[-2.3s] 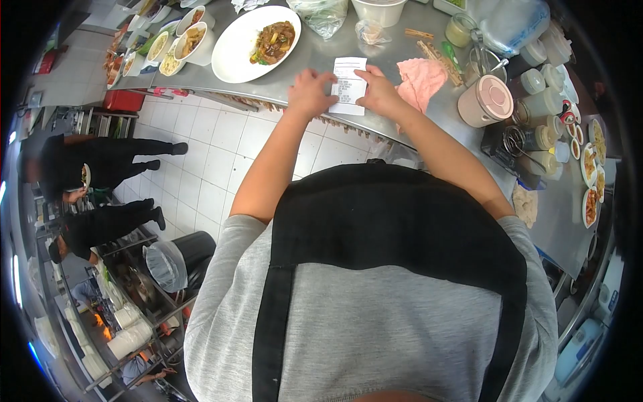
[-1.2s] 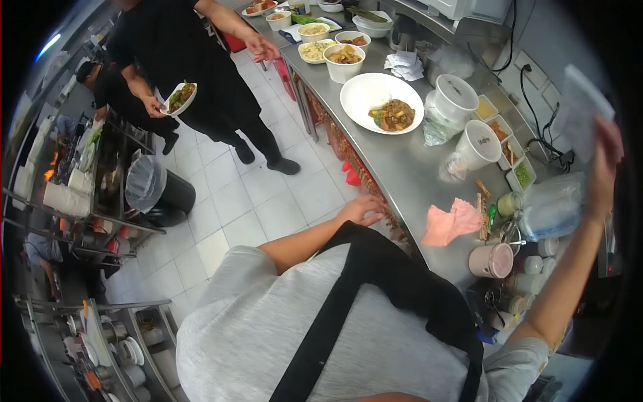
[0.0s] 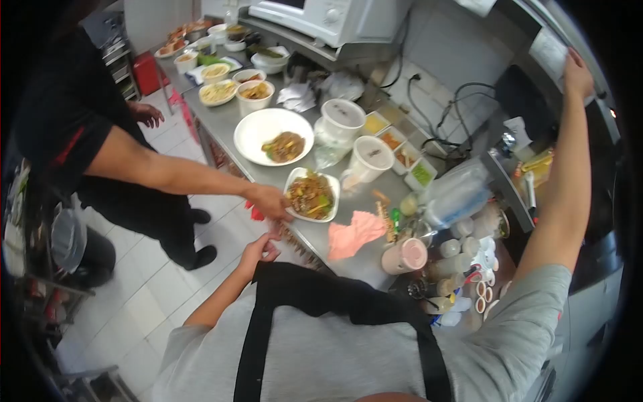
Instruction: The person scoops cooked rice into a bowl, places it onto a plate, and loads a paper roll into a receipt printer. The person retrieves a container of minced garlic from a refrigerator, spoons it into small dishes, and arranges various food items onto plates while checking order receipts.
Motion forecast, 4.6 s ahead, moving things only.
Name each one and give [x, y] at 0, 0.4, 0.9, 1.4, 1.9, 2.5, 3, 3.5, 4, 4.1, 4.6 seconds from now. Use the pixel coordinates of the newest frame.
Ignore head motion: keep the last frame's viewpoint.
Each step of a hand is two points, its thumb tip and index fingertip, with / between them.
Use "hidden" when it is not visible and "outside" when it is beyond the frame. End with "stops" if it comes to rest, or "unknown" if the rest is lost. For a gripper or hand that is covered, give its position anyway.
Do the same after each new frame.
white order receipt: [571, 76] hidden hidden hidden [581, 97] [581, 97] hidden hidden hidden hidden hidden
square dish of beef and pepper stir-fry: [311, 195] [311, 195] [311, 195] [308, 207] [305, 214] [310, 217] [335, 212] [344, 227] [343, 224] [342, 224] [311, 212]
small metal tongs: hidden hidden hidden hidden hidden hidden hidden [383, 200] [360, 230] [391, 223] hidden
left hand: [277, 252]/[276, 240] [266, 264]/[270, 251] [293, 204]/[291, 194] [279, 213]/[287, 205] [271, 222]/[280, 214] [276, 226]/[283, 216] [300, 217]/[308, 207] [311, 228]/[320, 217] [313, 227]/[319, 220] [310, 226]/[317, 222] [282, 212]/[290, 208]
right hand: [567, 46]/[571, 47] [564, 97]/[572, 95] [370, 233]/[370, 223] [406, 249]/[407, 243] [427, 223]/[436, 221] [434, 236]/[436, 237] [444, 229]/[448, 231] [392, 207]/[394, 201] [374, 244]/[378, 231] [398, 235]/[405, 222] [406, 216]/[407, 213]

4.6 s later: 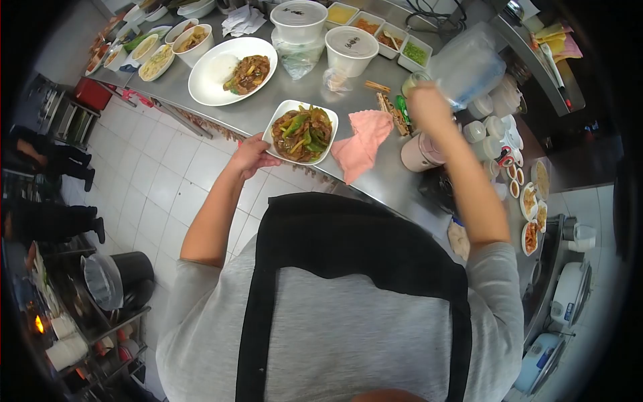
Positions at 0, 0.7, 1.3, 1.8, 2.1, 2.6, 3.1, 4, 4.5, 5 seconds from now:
square dish of beef and pepper stir-fry: [300, 133] [314, 159] [311, 157] [308, 152] [305, 150] [338, 129] [511, 231] [518, 230] stops
pink cloth: [362, 143] [348, 141] [351, 146] [355, 149] [353, 148] [345, 146] stops
left hand: [269, 146]/[278, 136] [278, 148]/[291, 144] [275, 146]/[288, 142] [270, 147]/[282, 137] [268, 144]/[279, 135] [296, 117]/[308, 111] [522, 179]/[500, 147] [462, 224]/[449, 183] [202, 245]/[222, 198] [140, 143]/[153, 134]
right hand: [415, 104]/[415, 99] [320, 120]/[313, 120] [326, 122]/[320, 123] [336, 118]/[331, 123] [334, 114]/[328, 118] [395, 139]/[383, 122] [528, 266]/[527, 256] [575, 216]/[574, 203] [516, 1]/outside unknown

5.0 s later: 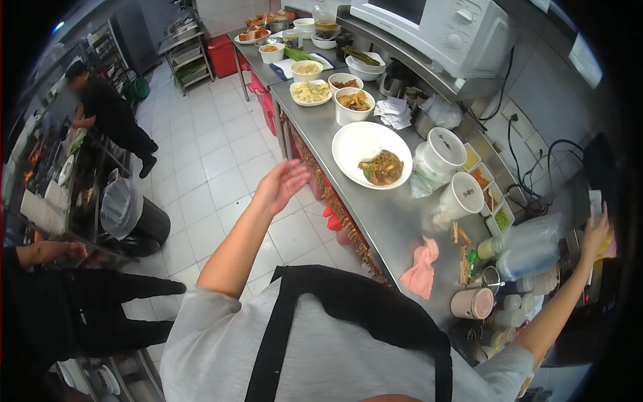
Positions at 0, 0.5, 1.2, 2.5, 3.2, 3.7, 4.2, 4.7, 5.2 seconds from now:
pink cloth: [421, 268] [421, 268] [469, 259] [463, 278] stops
round white plate of rice and beef: [372, 155] [372, 155] [372, 155] [372, 155] [373, 155] [347, 162] [315, 162] [391, 240] [422, 253]
square dish of fried rice: [310, 92] [310, 92] [297, 96] [410, 230] [412, 230] [397, 223] [385, 160] stops
left hand: [284, 162]/[297, 164] [297, 104]/[294, 107] [280, 94]/[286, 98] [407, 210]/[405, 198] [356, 179]/[356, 176] [317, 172]/[324, 169] [273, 169]/[284, 160] [354, 232]/[367, 225] [360, 238]/[356, 251]
right hand: [595, 211]/[606, 203] [595, 239]/[603, 232] [455, 260]/[484, 250] [429, 237]/[439, 233] [416, 261]/[420, 254] [398, 247]/[411, 243] [375, 181]/[367, 183] [440, 283]/[433, 280] [438, 309]/[437, 303]

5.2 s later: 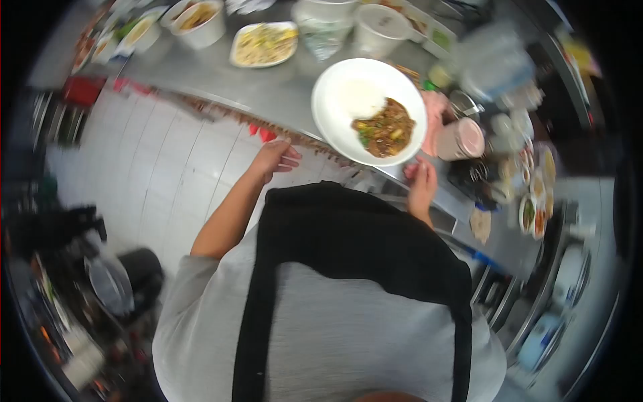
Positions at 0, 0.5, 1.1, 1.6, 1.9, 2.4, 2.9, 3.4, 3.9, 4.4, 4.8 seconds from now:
round white plate of rice and beef: [369, 112] [369, 112] [371, 113] [371, 113] [371, 113] [371, 111] [372, 133] [376, 153] [464, 277] [506, 243] [519, 241]
wooden clothespin: hidden hidden hidden [248, 135] [243, 135] [226, 145] [353, 65] [360, 92] [495, 241] [523, 213] [532, 211]
left hand: [289, 139]/[294, 154] [237, 132]/[245, 133] [249, 123]/[250, 120] [241, 130]/[243, 131] [235, 135]/[236, 134] [212, 144]/[211, 142] [346, 51]/[346, 44] [338, 63]/[332, 41] [320, 136]/[329, 128] [417, 179]/[424, 171] [423, 180]/[427, 170]
right hand: [423, 165]/[417, 158] [419, 140]/[418, 132] [427, 145]/[441, 150] [414, 155]/[420, 160] [432, 156]/[429, 162] [363, 151]/[347, 153] [391, 177]/[384, 175] [382, 200]/[379, 187] [437, 302]/[438, 294] [494, 263]/[491, 257] [536, 261]/[540, 259]

